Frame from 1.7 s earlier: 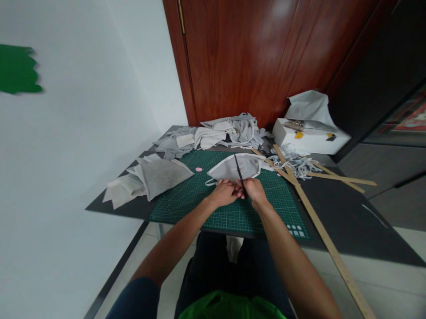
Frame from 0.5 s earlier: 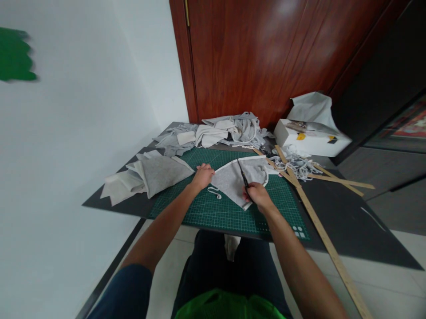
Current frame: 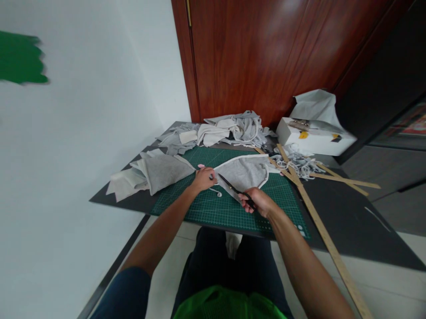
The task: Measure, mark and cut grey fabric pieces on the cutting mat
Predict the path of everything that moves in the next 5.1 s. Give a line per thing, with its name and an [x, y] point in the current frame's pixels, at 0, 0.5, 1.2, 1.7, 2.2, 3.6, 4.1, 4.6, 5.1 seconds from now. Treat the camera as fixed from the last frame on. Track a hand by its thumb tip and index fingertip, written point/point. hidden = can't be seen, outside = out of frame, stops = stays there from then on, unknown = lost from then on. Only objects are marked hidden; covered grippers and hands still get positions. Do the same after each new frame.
black scissors: [235, 190] [237, 199] [232, 194] [232, 194] [230, 192] [227, 189] [227, 189] [224, 187] [221, 185]
left hand: [215, 180]/[215, 179] [211, 186]/[215, 177] [213, 189]/[214, 170] [209, 186]/[214, 169] [208, 186]/[213, 168] [205, 170]/[210, 173] [205, 170]/[207, 171] [203, 169]/[208, 172] [201, 169]/[208, 171]
right hand: [238, 196]/[242, 202] [241, 204]/[245, 210] [236, 199]/[239, 205] [237, 199]/[239, 204] [235, 197]/[237, 202] [231, 196]/[235, 199] [231, 195]/[234, 199] [228, 193]/[231, 196] [226, 192]/[228, 195]

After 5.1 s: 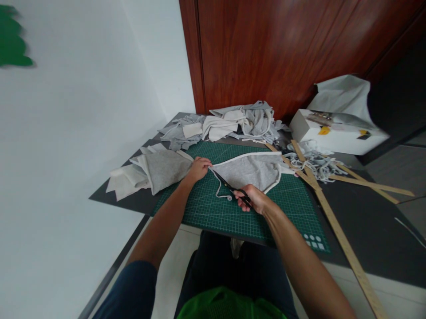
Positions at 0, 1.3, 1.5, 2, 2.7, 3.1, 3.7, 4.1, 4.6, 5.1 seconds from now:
black scissors: [229, 186] [225, 184] [225, 185] [247, 176] [262, 178] [238, 194] [234, 195] [230, 192] stops
grey fabric piece with white edging: [251, 171] [251, 170] [251, 170] [249, 172] [254, 182] [254, 179] stops
left hand: [206, 165]/[213, 168] [212, 164]/[212, 166] [211, 164]/[211, 164] [211, 162]/[211, 164] [217, 175]/[219, 175] [215, 172]/[219, 175] [212, 174]/[218, 176] [210, 173]/[218, 176] [206, 173]/[219, 175] [206, 173]/[219, 175]
right hand: [234, 193]/[236, 198] [229, 190]/[231, 196] [229, 191]/[231, 196] [243, 181]/[244, 184] [258, 189]/[260, 189] [241, 203]/[246, 209] [237, 203]/[240, 209] [235, 201]/[237, 206] stops

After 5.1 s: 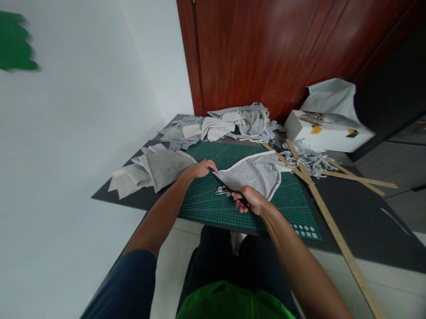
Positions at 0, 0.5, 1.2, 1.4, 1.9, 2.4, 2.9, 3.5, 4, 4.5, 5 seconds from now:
black scissors: [227, 187] [240, 178] [236, 174] [240, 178] [242, 184] [242, 184] [240, 184] [241, 179] [246, 175] [247, 176] [254, 175]
grey fabric piece with white edging: [253, 175] [254, 176] [259, 175] [259, 175] [259, 175] [255, 177] [241, 172] [238, 169] [243, 167] [241, 167] [245, 168]
thin trimmed fabric strip: [222, 191] [222, 191] [228, 192] [235, 183] [262, 174] [281, 165] hidden hidden hidden hidden hidden
left hand: [205, 172]/[218, 174] [220, 178]/[222, 178] [226, 188]/[229, 188] [236, 180]/[238, 179] [259, 175]/[261, 176] [256, 167]/[264, 165] [246, 167]/[242, 159] [245, 162]/[239, 155] [243, 154]/[241, 151] [225, 155]/[227, 158] [240, 168]/[240, 164]
right hand: [232, 196]/[235, 201] [248, 194]/[247, 194] [247, 191]/[245, 187] [246, 189]/[248, 186] [259, 178]/[258, 178] [273, 169]/[271, 162] [253, 181]/[248, 178] [251, 185]/[246, 181] [263, 183]/[256, 174] [267, 187]/[258, 179] [263, 190]/[260, 191]

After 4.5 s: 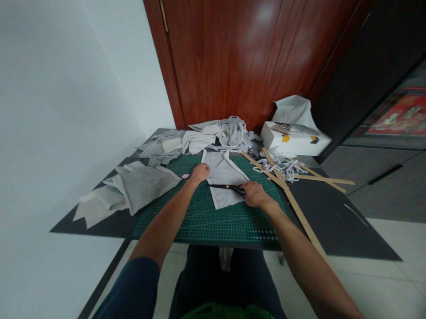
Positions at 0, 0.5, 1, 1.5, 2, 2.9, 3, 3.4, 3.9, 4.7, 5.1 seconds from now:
black scissors: [231, 187] [237, 186] [243, 183] [241, 187] [241, 190] [232, 206] [230, 208] [230, 208] [226, 214] [228, 235] [225, 231]
grey fabric piece with white edging: [224, 179] [227, 180] [234, 176] [236, 177] [234, 181] [234, 185] stops
left hand: [207, 168]/[210, 171] [222, 181]/[223, 176] [236, 180]/[234, 173] [230, 192]/[232, 185] [218, 196]/[219, 195] [213, 203]/[216, 202] [213, 206]/[216, 202] stops
right hand: [249, 197]/[241, 189] [245, 201]/[242, 203] [243, 192]/[245, 193] [238, 189]/[243, 194] [241, 194]/[244, 196] [234, 215]/[237, 224] [233, 217]/[236, 226] [233, 219]/[236, 228] [229, 225]/[233, 234] [238, 254]/[239, 274] [234, 251]/[234, 269]

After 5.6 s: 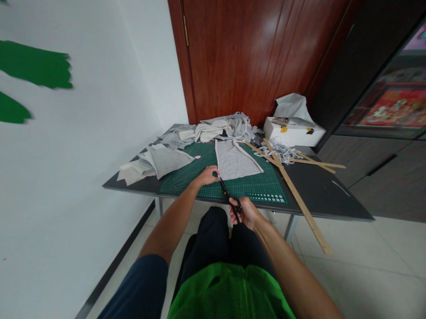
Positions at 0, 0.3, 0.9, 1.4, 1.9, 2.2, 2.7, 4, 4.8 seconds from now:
left hand: [217, 180]/[219, 176] [218, 180]/[218, 176] [218, 180]/[218, 176] [218, 175]/[218, 176] [217, 176]/[219, 173] [216, 177]/[218, 173] [216, 172]/[218, 174] [217, 170]/[219, 168] [213, 171]/[217, 170]
right hand: [229, 200]/[229, 207] [229, 201]/[230, 207] [229, 198]/[230, 205] [229, 199]/[230, 204] [229, 199]/[229, 204] [229, 198]/[229, 204] [227, 197]/[227, 202] [226, 194]/[226, 198] [224, 191]/[223, 197]

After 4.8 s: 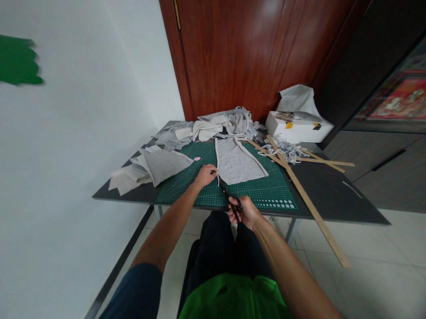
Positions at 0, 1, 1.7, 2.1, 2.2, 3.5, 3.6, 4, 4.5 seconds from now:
black scissors: [226, 192] [224, 190] [223, 187] [220, 187] [220, 186] [250, 152] [251, 153] [254, 153] [232, 173]
left hand: [215, 174]/[219, 172] [217, 170]/[218, 173] [214, 170]/[218, 170] [214, 171]/[217, 169] [214, 171]/[217, 170] [221, 172]/[227, 166] [224, 170]/[227, 166] [220, 168]/[221, 168] [218, 169]/[221, 170]
right hand: [229, 199]/[229, 206] [227, 198]/[227, 203] [226, 194]/[226, 200] [223, 194]/[222, 199] [222, 193]/[222, 199] [247, 164]/[246, 166] unknown

